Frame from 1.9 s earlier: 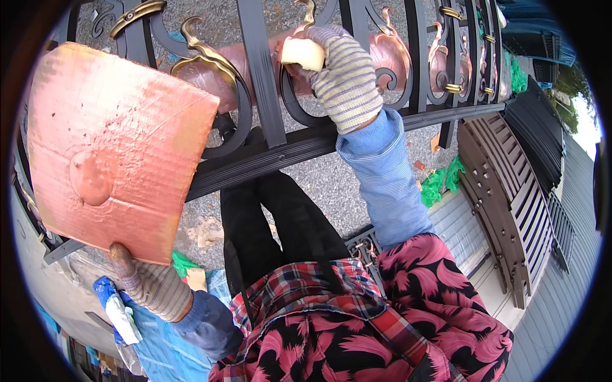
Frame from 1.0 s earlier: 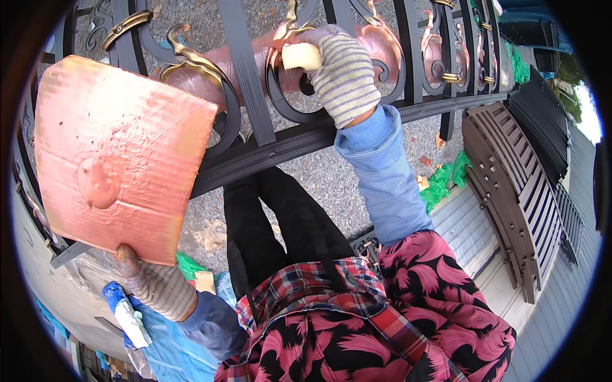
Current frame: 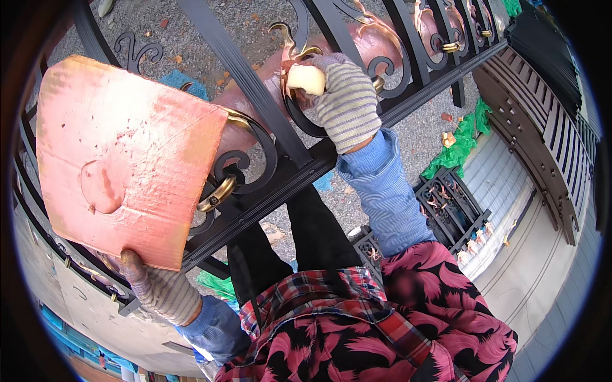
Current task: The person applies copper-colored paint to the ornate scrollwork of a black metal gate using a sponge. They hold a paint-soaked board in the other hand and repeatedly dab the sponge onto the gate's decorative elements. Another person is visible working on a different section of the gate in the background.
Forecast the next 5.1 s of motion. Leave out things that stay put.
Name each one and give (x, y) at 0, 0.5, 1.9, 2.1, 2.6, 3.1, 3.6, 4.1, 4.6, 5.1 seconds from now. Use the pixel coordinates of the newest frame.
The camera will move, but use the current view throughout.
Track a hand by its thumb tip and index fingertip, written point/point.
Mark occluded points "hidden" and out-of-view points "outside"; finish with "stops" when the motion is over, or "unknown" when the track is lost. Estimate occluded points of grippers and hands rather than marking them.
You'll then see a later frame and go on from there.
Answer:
copper-painted cardboard palette: (124, 160) (125, 167) (116, 176) (115, 171) (120, 160) (119, 158) (120, 156) (122, 162) (126, 171) (120, 178)
paint-stained yellow sponge: (304, 77) (308, 50) (367, 107) (351, 88) (364, 91) (351, 80) (351, 80) (329, 90) (345, 107) (339, 111)
left hand: (123, 258)/(108, 232) (119, 259)/(113, 232) (107, 269)/(107, 239) (104, 267)/(105, 237) (105, 256)/(111, 226) (105, 252)/(111, 223) (106, 252)/(110, 224) (111, 253)/(105, 227) (114, 259)/(113, 232) (116, 264)/(116, 239)
right hand: (308, 84)/(309, 60) (294, 62)/(321, 42) (352, 109)/(377, 97) (336, 92)/(360, 82) (348, 94)/(374, 89) (343, 85)/(362, 76) (343, 89)/(363, 74) (326, 100)/(341, 86) (331, 116)/(348, 96) (332, 120)/(340, 97)

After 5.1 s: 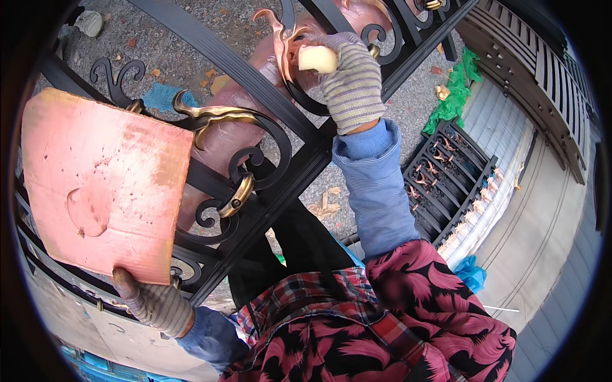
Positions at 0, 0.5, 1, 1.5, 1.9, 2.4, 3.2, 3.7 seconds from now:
copper-painted cardboard palette: (105, 187) (111, 188) (114, 190) (112, 195) (107, 189) (130, 192) (140, 189) (131, 220)
paint-stained yellow sponge: (316, 58) (303, 65) (284, 70) (293, 56) (302, 12) (332, 12) (209, 193) (198, 236)
left hand: (117, 276)/(115, 251) (124, 277)/(120, 253) (130, 281)/(122, 259) (128, 287)/(120, 260) (123, 289)/(109, 260) (143, 283)/(132, 251) (174, 263)/(159, 246) (165, 292)/(149, 270)
right hand: (311, 70)/(313, 44) (295, 76)/(301, 46) (284, 79)/(279, 51) (285, 74)/(294, 41) (290, 28)/(305, 0) (337, 21)/outside (213, 212)/(182, 171) (213, 229)/(176, 208)

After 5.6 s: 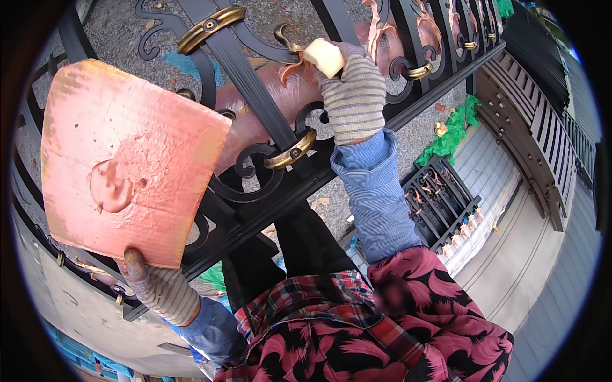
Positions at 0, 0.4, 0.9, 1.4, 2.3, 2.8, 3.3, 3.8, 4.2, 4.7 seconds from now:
copper-painted cardboard palette: (129, 162) (127, 156) (120, 158) (118, 162) (122, 165) (120, 163) (118, 168) stops
paint-stained yellow sponge: (322, 57) (318, 52) (309, 44) (301, 38) (301, 49) (336, 77) (302, 72) (356, 86) (348, 60) (335, 51)
left hand: (129, 256)/(113, 227) (124, 249)/(111, 222) (118, 250)/(103, 229) (118, 251)/(103, 231) (119, 255)/(107, 229) (117, 253)/(98, 232) (117, 257)/(99, 236) (116, 257)/(104, 236) (118, 254)/(96, 233) (113, 257)/(108, 229)
right hand: (323, 75)/(342, 52) (311, 66)/(329, 43) (306, 52)/(313, 28) (301, 48)/(307, 26) (301, 60)/(305, 35) (327, 90)/(342, 62) (305, 82)/(311, 57) (336, 93)/(362, 71) (329, 73)/(360, 55) (327, 60)/(344, 49)

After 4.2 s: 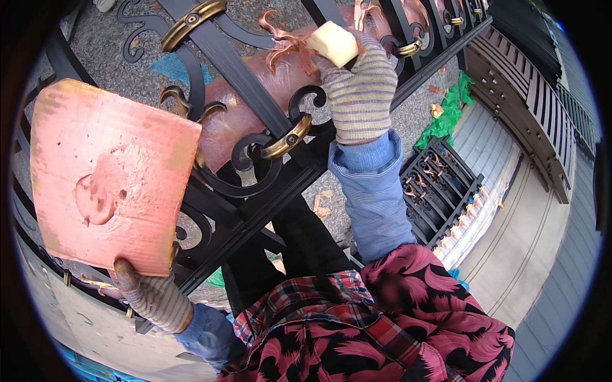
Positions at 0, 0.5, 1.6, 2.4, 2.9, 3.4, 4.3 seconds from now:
copper-painted cardboard palette: (112, 177) (113, 180) (110, 180) (111, 183) (107, 190) (103, 188) (98, 205)
paint-stained yellow sponge: (331, 44) (317, 37) (320, 51) (308, 37) (300, 63) (354, 32) (325, 51)
left hand: (121, 265)/(99, 247) (117, 269)/(110, 242) (118, 267)/(98, 251) (119, 272)/(101, 251) (118, 276)/(106, 254) (117, 272)/(98, 255) (119, 289)/(101, 266)
right hand: (313, 59)/(341, 37) (310, 47)/(326, 35) (308, 64)/(330, 41) (298, 45)/(320, 29) (287, 77)/(300, 48) (332, 40)/(364, 25) (305, 77)/(330, 31)

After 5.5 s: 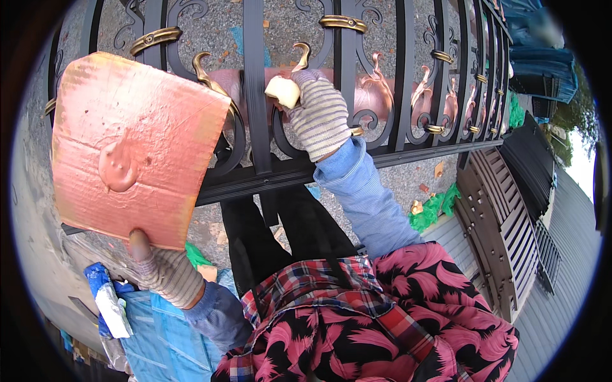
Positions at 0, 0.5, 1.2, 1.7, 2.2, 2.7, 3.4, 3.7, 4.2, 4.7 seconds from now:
copper-painted cardboard palette: hidden (139, 156) (144, 142) (137, 138) (131, 134) (123, 80) (113, 58) (112, 59) (121, 73) (132, 72)
paint-stained yellow sponge: (282, 91) (287, 107) (291, 96) (304, 101) (329, 97) (305, 47) (304, 86) (328, 124) (296, 107) (309, 122)
right hand: (288, 100)/(296, 74) (293, 108)/(289, 89) (291, 109)/(295, 85) (296, 109)/(295, 88) (313, 110)/(330, 90) (303, 56)/(316, 49) (300, 93)/(316, 89) (307, 124)/(335, 119) (287, 110)/(304, 110) (297, 126)/(316, 124)

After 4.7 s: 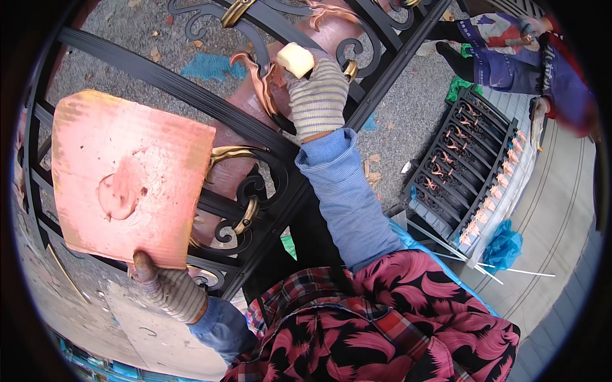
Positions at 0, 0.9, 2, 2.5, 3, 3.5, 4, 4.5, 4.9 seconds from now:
copper-painted cardboard palette: (130, 179) (112, 190) (111, 192) (116, 194) (112, 196) (122, 227) (110, 197) (115, 200) (116, 195)
paint-stained yellow sponge: (295, 60) (273, 73) (263, 74) (244, 43) (257, 26) (250, 55) (222, 34) (246, 43) (256, 45)
left hand: (139, 261)/(130, 241) (119, 274)/(118, 248) (123, 274)/(121, 252) (138, 283)/(129, 265) (140, 282)/(131, 266) (154, 292)/(146, 277) (131, 272)/(128, 254) (127, 273)/(128, 256) (124, 271)/(122, 251)
right hand: (289, 73)/(303, 56) (269, 89)/(283, 66) (258, 75)/(259, 62) (245, 51)/(240, 36) (258, 44)/(259, 18) (245, 72)/(244, 47) (224, 46)/(230, 27) (245, 54)/(255, 39) (252, 58)/(263, 39)

